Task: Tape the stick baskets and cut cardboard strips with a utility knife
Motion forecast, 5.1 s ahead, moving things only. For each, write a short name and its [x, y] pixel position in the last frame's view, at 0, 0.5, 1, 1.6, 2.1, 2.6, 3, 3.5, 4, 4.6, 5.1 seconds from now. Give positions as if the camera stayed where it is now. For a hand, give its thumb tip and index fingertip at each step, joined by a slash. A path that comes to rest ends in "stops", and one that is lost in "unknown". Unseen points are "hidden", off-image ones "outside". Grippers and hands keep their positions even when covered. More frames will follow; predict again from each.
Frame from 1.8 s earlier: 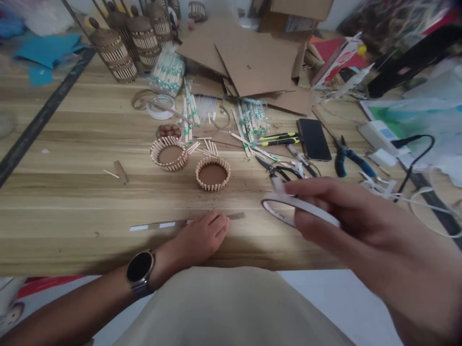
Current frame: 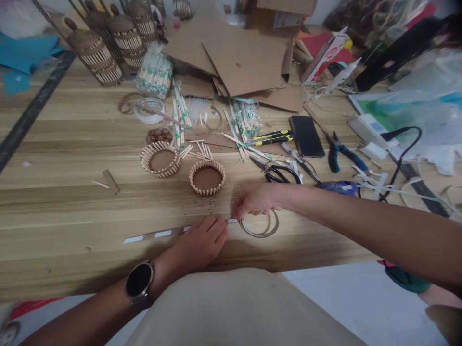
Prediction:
thin roll of double-sided tape: [258, 221] [258, 222] [259, 223] [258, 224] [258, 225] [268, 225] [275, 226] [276, 229] [276, 230] hidden hidden
left hand: [220, 236]/[226, 228] [218, 235]/[226, 228] [220, 236]/[225, 228] [219, 235]/[226, 227] [218, 235]/[228, 224] [217, 236]/[228, 226] [216, 235]/[229, 227] [214, 236]/[232, 225] [214, 236]/[230, 224] [213, 233]/[227, 226] [245, 219]/[246, 218]

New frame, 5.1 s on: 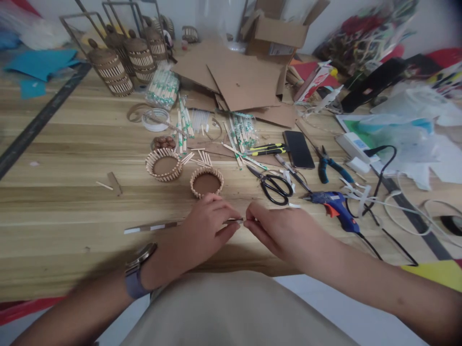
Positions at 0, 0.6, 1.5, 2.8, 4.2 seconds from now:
thin roll of double-sided tape: hidden [269, 208] [241, 169] stops
narrow cardboard strip with white tape pieces: [180, 223] [182, 217] [169, 207] [219, 212] [185, 171]
left hand: [241, 222]/[242, 221] [231, 214]/[235, 227] [218, 206]/[227, 193] [204, 213]/[222, 207] [205, 207]/[210, 182]
right hand: [249, 222]/[252, 223] [252, 222]/[245, 216] [230, 210]/[229, 212] [228, 217]/[226, 214] [280, 196]/[271, 181]

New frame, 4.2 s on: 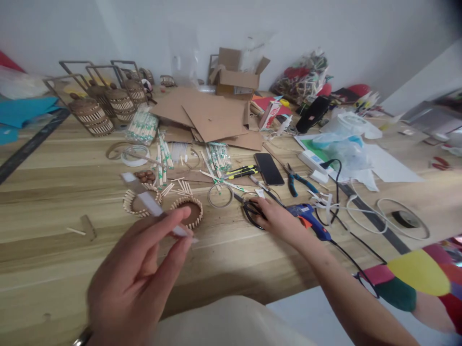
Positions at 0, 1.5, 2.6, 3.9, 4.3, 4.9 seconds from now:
narrow cardboard strip with white tape pieces: [157, 209] [194, 215] [204, 213] [197, 214] stops
black-handled scissors: [252, 210] [230, 257] [237, 242] [229, 254] stops
left hand: [176, 243]/[177, 219] [199, 226]/[197, 200] [210, 230]/[218, 214] [201, 222]/[199, 203] stops
right hand: [258, 214]/[248, 201] [207, 265]/[213, 251] [216, 237]/[225, 232] [219, 267]/[220, 257] [218, 266]/[218, 258] [214, 267]/[219, 259]

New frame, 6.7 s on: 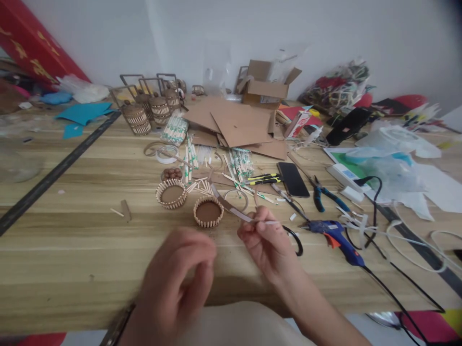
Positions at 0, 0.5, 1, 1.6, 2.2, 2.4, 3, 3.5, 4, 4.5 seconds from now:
narrow cardboard strip with white tape pieces: [244, 216] [225, 224] [211, 222] [215, 223] [212, 218] [210, 216] [211, 215] [213, 218] stops
black-handled scissors: [290, 237] [290, 237] [276, 235] [266, 247] [245, 254] stops
left hand: [202, 254]/[219, 253] [218, 219]/[215, 212] [208, 214]/[192, 197] [223, 224]/[216, 217] [223, 222]/[215, 211] [223, 221]/[214, 211] [224, 222]/[213, 213] [220, 216]/[214, 225] [224, 219]/[215, 232] [226, 221]/[220, 233]
right hand: [258, 222]/[260, 225] [231, 227]/[225, 226] [283, 237]/[277, 221] [258, 253]/[253, 228] [225, 279]/[231, 240] [224, 276]/[232, 241] [228, 271]/[232, 244] [228, 269]/[232, 244] [225, 271]/[233, 246] [224, 276]/[233, 245]

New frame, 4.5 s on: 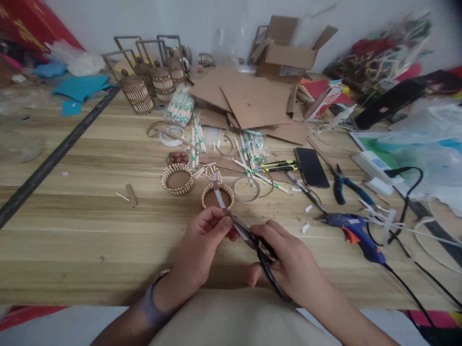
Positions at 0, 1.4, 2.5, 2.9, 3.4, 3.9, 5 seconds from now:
narrow cardboard strip with white tape pieces: [225, 211] [234, 219] [226, 214] [231, 216] [230, 215] [228, 215] [231, 225]
black-handled scissors: [261, 250] [268, 234] [273, 240] [265, 251] [264, 252] [286, 226] [293, 226]
left hand: [241, 216]/[232, 227] [244, 223]/[234, 233] [236, 216]/[230, 229] [242, 220]/[235, 231] [241, 218]/[233, 230] [237, 218]/[230, 232] [237, 236]/[230, 246]
right hand: [235, 271]/[245, 238] [249, 236]/[254, 218] [252, 236]/[262, 219] [241, 266]/[252, 237] [239, 266]/[250, 242] [278, 228]/[277, 216] [272, 232]/[267, 230]

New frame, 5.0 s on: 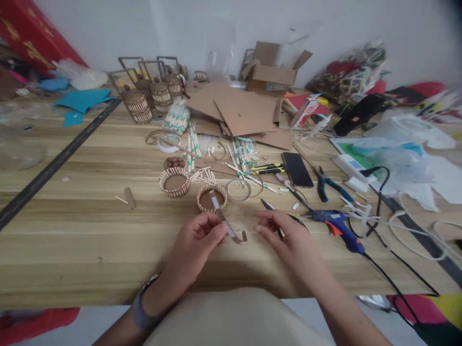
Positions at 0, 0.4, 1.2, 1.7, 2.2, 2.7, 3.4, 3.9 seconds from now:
narrow cardboard strip with white tape pieces: [223, 217] [221, 221] [219, 212] [217, 213] [217, 213] [220, 214] [217, 224] [229, 231]
black-handled scissors: [279, 218] [282, 223] [249, 247] [247, 248] [247, 247] [285, 224] [284, 224] [289, 224]
left hand: [229, 225]/[223, 236] [226, 226]/[219, 235] [231, 226]/[227, 230] [230, 224]/[223, 232] [230, 223]/[223, 229] [228, 220]/[221, 231] [212, 217]/[209, 225] [226, 224]/[221, 230]
right hand: [261, 225]/[258, 224] [288, 230]/[286, 222] [231, 271]/[241, 235] [232, 266]/[237, 238] [238, 260]/[236, 240] [278, 226]/[277, 216] [225, 235]/[236, 256] [297, 229]/[296, 230]

